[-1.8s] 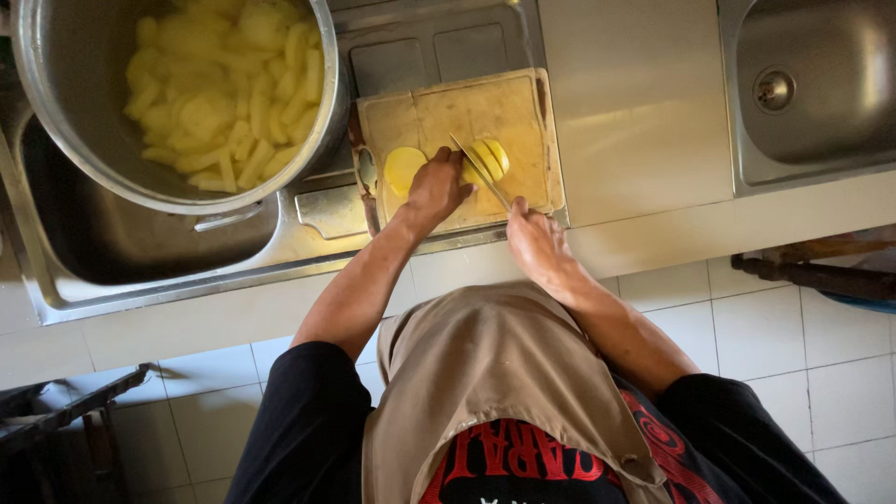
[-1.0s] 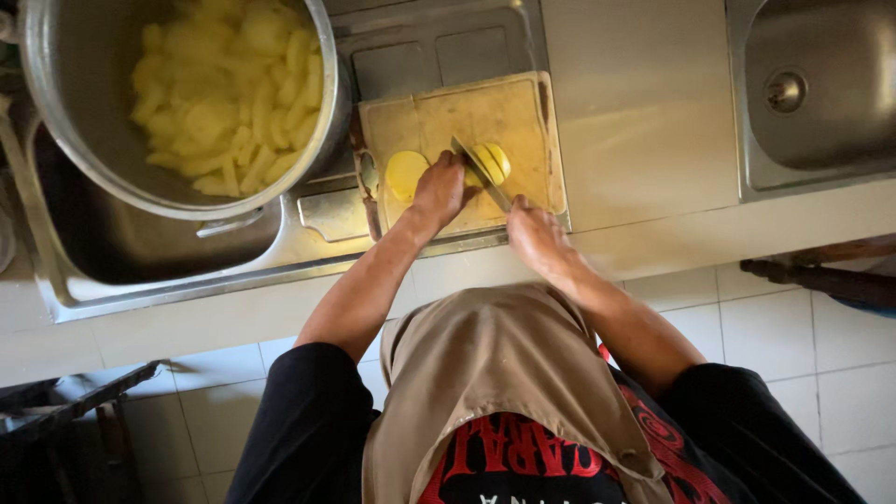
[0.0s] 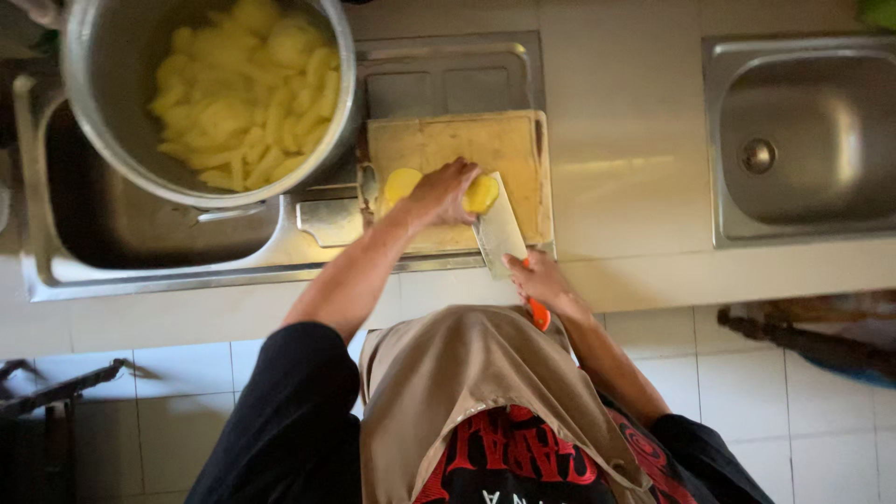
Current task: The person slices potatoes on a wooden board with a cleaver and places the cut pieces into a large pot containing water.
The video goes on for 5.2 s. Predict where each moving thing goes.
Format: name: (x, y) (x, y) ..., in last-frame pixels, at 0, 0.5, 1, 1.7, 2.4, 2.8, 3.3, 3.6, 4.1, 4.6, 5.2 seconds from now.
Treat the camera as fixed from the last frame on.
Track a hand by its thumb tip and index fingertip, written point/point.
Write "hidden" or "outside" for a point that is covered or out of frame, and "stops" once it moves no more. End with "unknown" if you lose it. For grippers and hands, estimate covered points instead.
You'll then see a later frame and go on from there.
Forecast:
cleaver with orange handle: (503, 241) (458, 198) (529, 235) (519, 235) (486, 192) (485, 191) (485, 191) (482, 190) (497, 201) (478, 193) (477, 191)
peeled potato half: (480, 193) (267, 74) (243, 68) hidden hidden hidden hidden hidden hidden hidden hidden
peeled potato half: (402, 188) (402, 188) (402, 188) (420, 192) (471, 196) stops
left hand: (474, 228)/(475, 171) (301, 93)/(252, 58) (259, 70)/(242, 57) (420, 216)/(411, 167) (466, 219)/(461, 170) stops
right hand: (504, 258)/(516, 273) (472, 235)/(482, 242) (531, 265)/(535, 265) (529, 267)/(544, 247) (512, 247)/(504, 200) (517, 252)/(504, 201) (518, 255)/(505, 203) (516, 254)/(503, 201) (517, 237)/(516, 187) (510, 253)/(497, 202) (511, 252)/(493, 202)

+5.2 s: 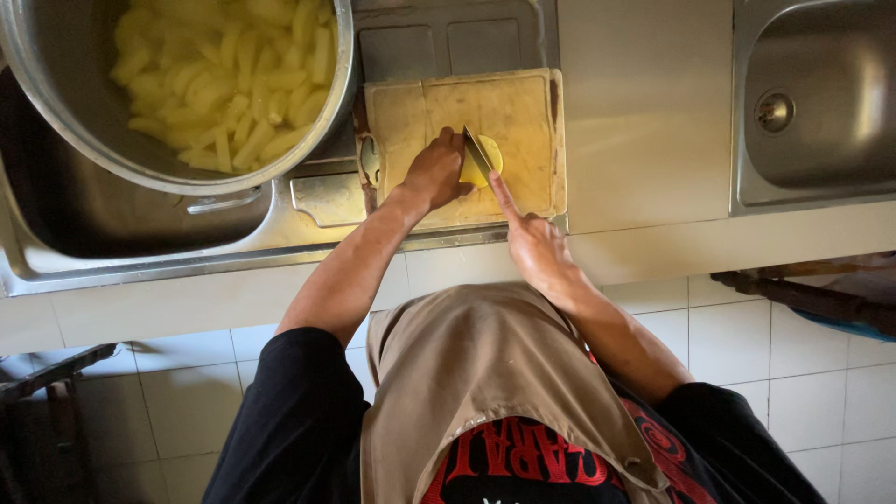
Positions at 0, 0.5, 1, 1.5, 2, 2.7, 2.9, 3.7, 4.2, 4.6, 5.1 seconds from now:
cleaver with orange handle: (483, 164) (483, 162) (483, 162) (486, 160) (480, 161) (478, 159) (478, 158) (475, 164) (472, 164) (479, 175) (445, 227)
peeled potato half: (480, 161) (480, 160) (482, 157) (483, 152) (485, 148) (485, 149) (484, 147) (488, 144) stops
left hand: (470, 193)/(459, 141) (471, 194)/(460, 144) (470, 194)/(457, 146) (469, 187)/(456, 140) (467, 181)/(458, 141) (467, 181)/(459, 146) (468, 185)/(456, 141) (461, 176)/(456, 151) (462, 177)/(455, 153) (466, 175)/(452, 147) (366, 215)/(366, 207)
right hand: (520, 230)/(501, 177) (520, 232)/(502, 174) (523, 232)/(502, 176) (518, 224)/(505, 168) (515, 232)/(501, 174) (514, 236)/(494, 173) (513, 231)/(495, 174) (517, 235)/(493, 176) (516, 236)/(493, 180) (510, 234)/(506, 179) (476, 259)/(463, 199)

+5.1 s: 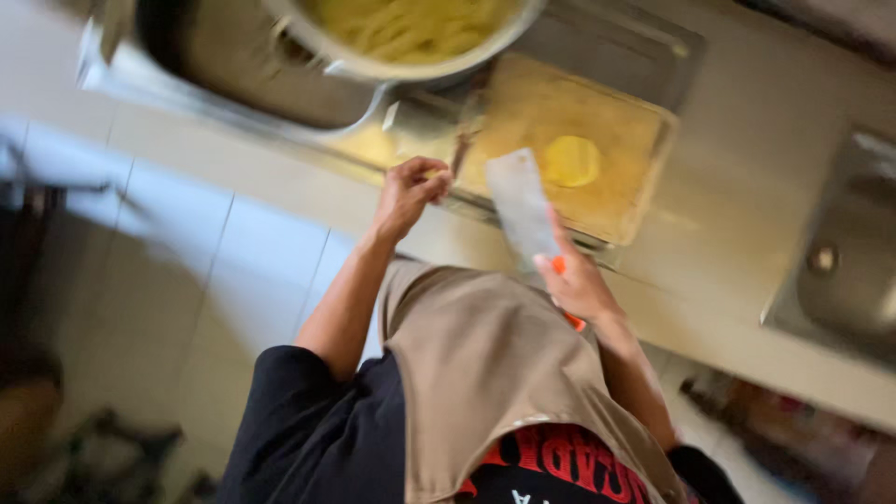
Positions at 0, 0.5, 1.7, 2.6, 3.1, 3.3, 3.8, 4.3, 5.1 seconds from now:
cleaver with orange handle: (525, 217) (504, 234) (649, 286) (628, 228) (609, 208) (605, 198) (599, 199) (605, 206) (613, 210)
left hand: (447, 178)/(448, 172) (295, 232)/(303, 230) (555, 194)/(606, 150) outside outside outside outside (442, 16)/outside outside
right hand: (537, 258)/(555, 200) (516, 272)/(526, 212) (630, 314)/(681, 288) (612, 262)/(664, 225) (596, 244)/(644, 205) (594, 232)/(639, 191) (588, 235)/(631, 192) (596, 242)/(641, 194) (603, 244)/(649, 200)

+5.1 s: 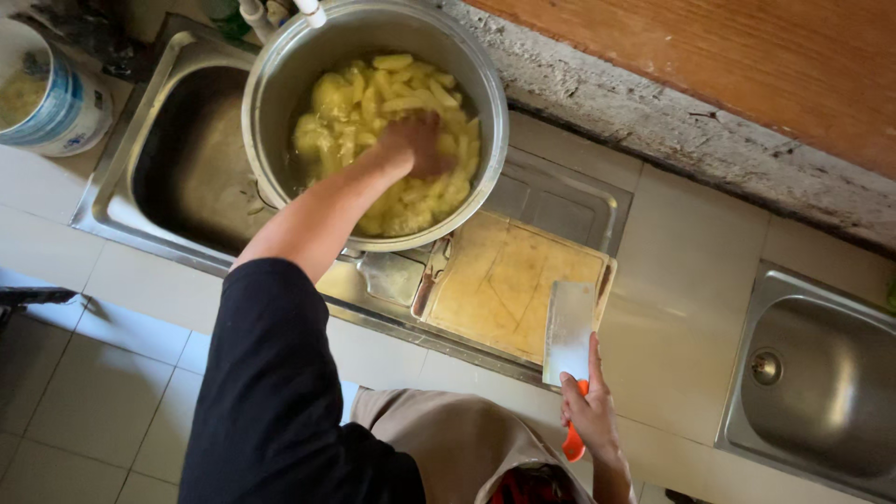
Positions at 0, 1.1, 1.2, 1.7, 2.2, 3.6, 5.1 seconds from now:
cleaver with orange handle: (568, 344) (567, 394) (565, 397) (572, 390) (557, 390) (547, 368) (531, 350)
peeled yellow potato: hidden (430, 180) (430, 180) (430, 180) hidden (522, 281) (513, 316)
left hand: (456, 161)/(436, 109) (405, 168)/(402, 159) (404, 171)/(402, 163) (411, 157)/(402, 167) (432, 192)/(412, 165) (511, 280)/(503, 252) (515, 328)/(498, 309)
right hand: (563, 376)/(597, 336) (563, 432)/(596, 385) (561, 434)/(593, 386) (566, 426)/(599, 382) (555, 426)/(582, 388) (542, 402)/(570, 373) (541, 390)/(553, 393)

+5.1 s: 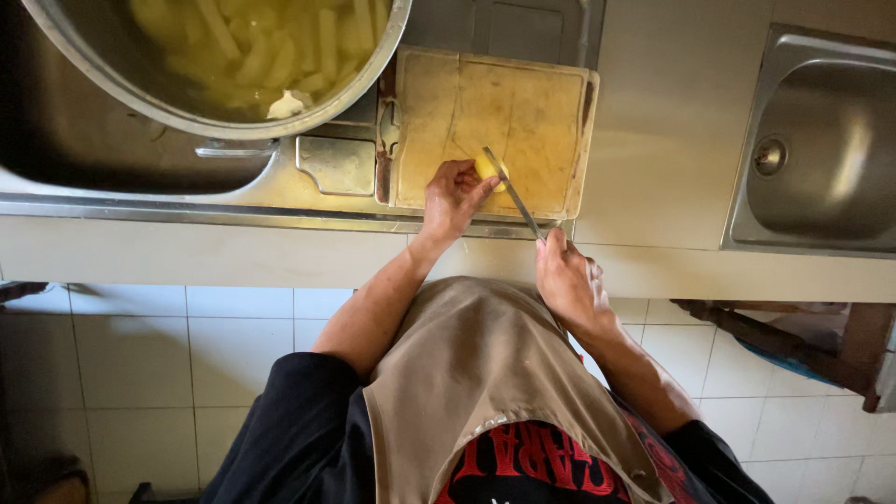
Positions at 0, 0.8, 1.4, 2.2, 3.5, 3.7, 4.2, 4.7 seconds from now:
cleaver with orange handle: (518, 203) (508, 191) (503, 178) (501, 180) (501, 199) stops
peeled yellow potato: (489, 169) (489, 166) (499, 178) (494, 180) (495, 184) (492, 185) stops
small peeled potato half: hidden hidden (473, 178) hidden (392, 135) stops
left hand: (495, 182)/(472, 165) (496, 185)/(473, 164) (506, 191)/(468, 170) (513, 192)/(500, 174) (492, 225)/(503, 157) (489, 225)/(500, 161) (492, 223)/(496, 168) (496, 221)/(493, 170)
right hand: (538, 245)/(552, 245) (529, 229)/(542, 228) (518, 213)/(529, 208) (515, 218)/(526, 215) (504, 232)/(525, 203) (503, 234)/(530, 215) stops

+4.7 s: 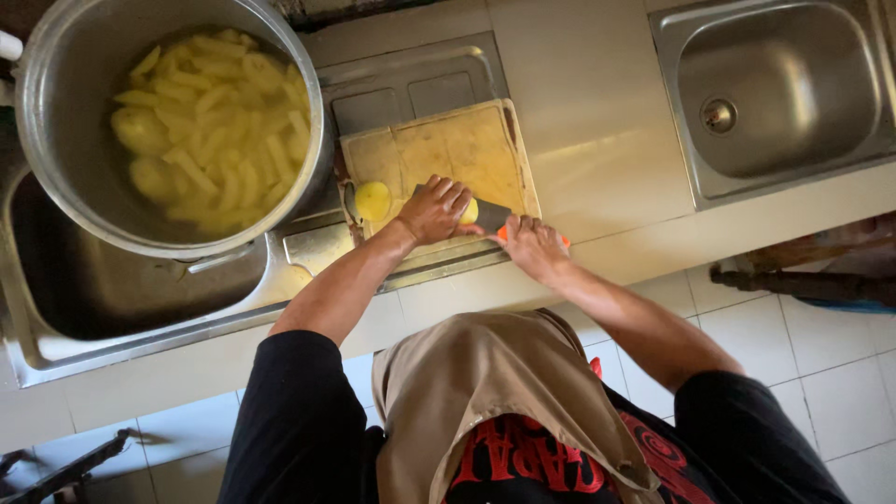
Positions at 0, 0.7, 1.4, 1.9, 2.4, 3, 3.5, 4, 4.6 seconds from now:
cleaver with orange handle: (487, 216) (509, 251) (474, 189) (470, 191) (468, 186) (467, 185) (478, 189) (466, 190) (465, 188)
peeled yellow potato: (462, 210) (435, 193) (454, 189) (457, 192) (458, 191) (457, 189) stops
left hand: (480, 234)/(465, 192) (435, 216)/(446, 173) (456, 208)/(443, 181) (461, 204)/(447, 179) (461, 204)/(450, 174) (457, 206)/(447, 177) stops
right hand: (492, 239)/(517, 225) (536, 279)/(558, 265) (517, 241)/(500, 192) (510, 248)/(492, 197) (512, 247)/(489, 196) (519, 247)/(490, 196) (510, 235)/(497, 188) (510, 251)/(489, 197) (511, 244)/(486, 194)

